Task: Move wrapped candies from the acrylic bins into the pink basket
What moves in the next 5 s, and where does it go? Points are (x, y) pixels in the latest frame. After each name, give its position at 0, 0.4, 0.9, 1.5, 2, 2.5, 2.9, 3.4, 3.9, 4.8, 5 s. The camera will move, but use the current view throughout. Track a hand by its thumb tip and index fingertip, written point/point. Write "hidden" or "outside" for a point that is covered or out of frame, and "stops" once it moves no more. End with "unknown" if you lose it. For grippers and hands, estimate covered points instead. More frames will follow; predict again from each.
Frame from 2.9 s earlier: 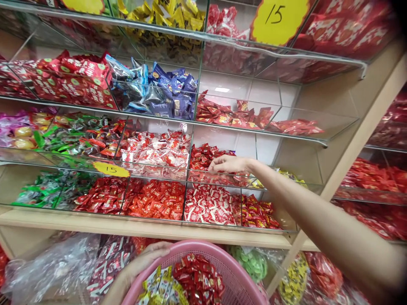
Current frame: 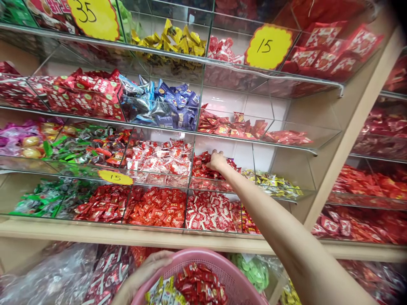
pink plastic basket: (198, 282) outside outside outside outside outside outside outside outside outside outside
handful of red wrapped candies: (214, 158) (231, 154) (205, 266) (184, 274) (218, 259) (201, 269) (220, 264) (222, 281) (213, 285) (207, 282) (204, 281)
right hand: (207, 166)/(213, 155) (223, 160)/(226, 151) (209, 274)/(199, 262) (188, 275)/(181, 274) (218, 263)/(212, 257) (201, 268)/(196, 266) (217, 268)/(215, 261) (220, 274)/(215, 276) (211, 292)/(213, 285) (205, 286)/(208, 282) (202, 288)/(204, 282)

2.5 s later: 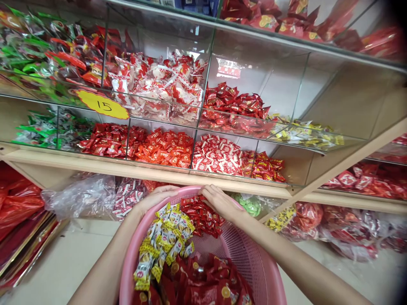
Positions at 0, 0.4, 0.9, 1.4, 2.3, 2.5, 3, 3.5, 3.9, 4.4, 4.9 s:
handful of red wrapped candies: (203, 200) (222, 198) (222, 209) (213, 211) (207, 208) (205, 208) (220, 205) (226, 214) (207, 213) (199, 235) (203, 236)
right hand: (203, 199)/(199, 198) (219, 201)/(217, 195) (221, 205)/(216, 206) (211, 215)/(213, 211) (206, 211)/(209, 209) (203, 212)/(205, 208) (215, 207)/(219, 203) (222, 215)/(219, 208) (206, 215)/(204, 206) (202, 247)/(200, 239) (205, 247)/(209, 239)

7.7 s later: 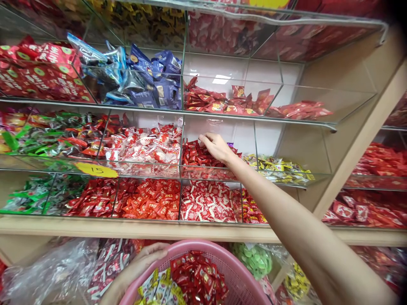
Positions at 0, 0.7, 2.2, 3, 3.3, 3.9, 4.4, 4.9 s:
pink plastic basket: (196, 278) (197, 272) (196, 270) (195, 276) (194, 302) outside stops
handful of red wrapped candies: (203, 144) (207, 153) (205, 140) (207, 150) (213, 142) outside (205, 299) outside
right hand: (202, 138)/(199, 144) (202, 159)/(206, 160) (201, 151)/(204, 144) (201, 156)/(205, 154) (207, 142)/(206, 140) outside outside/(208, 303) outside

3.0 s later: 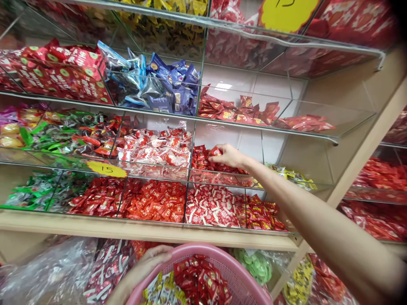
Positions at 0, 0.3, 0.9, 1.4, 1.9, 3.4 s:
pink plastic basket: (198, 279) (199, 304) outside outside outside outside
handful of red wrapped candies: (215, 154) (226, 147) outside (209, 302) outside (214, 296)
right hand: (209, 160)/(213, 158) (221, 147)/(218, 144) outside outside outside outside/(216, 298)

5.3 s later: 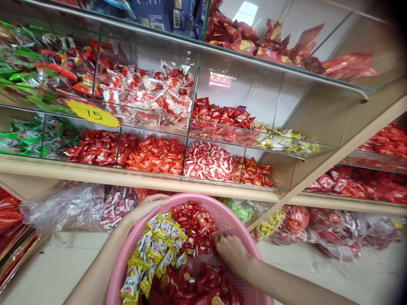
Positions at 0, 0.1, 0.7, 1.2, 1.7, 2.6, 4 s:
pink plastic basket: (189, 257) (189, 257) (185, 242) (190, 230) (191, 225) (192, 219) (192, 211)
right hand: (224, 248)/(220, 249) (226, 251)/(225, 253) (208, 226)/(214, 223) (211, 114)/(216, 119) (201, 121)/(205, 121) (203, 117)/(199, 121) (204, 117)/(215, 129)

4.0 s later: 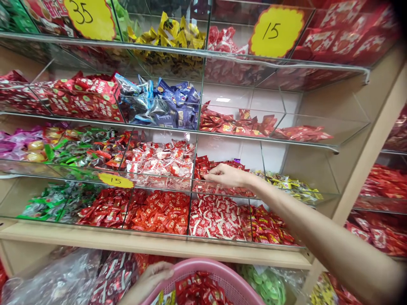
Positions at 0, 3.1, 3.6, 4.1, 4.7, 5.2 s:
pink plastic basket: (203, 286) (203, 290) (204, 291) (205, 297) outside outside
handful of red wrapped candies: hidden (218, 170) (214, 172) (210, 174) (224, 169) outside
right hand: (206, 178)/(216, 185) (213, 177)/(217, 175) unknown

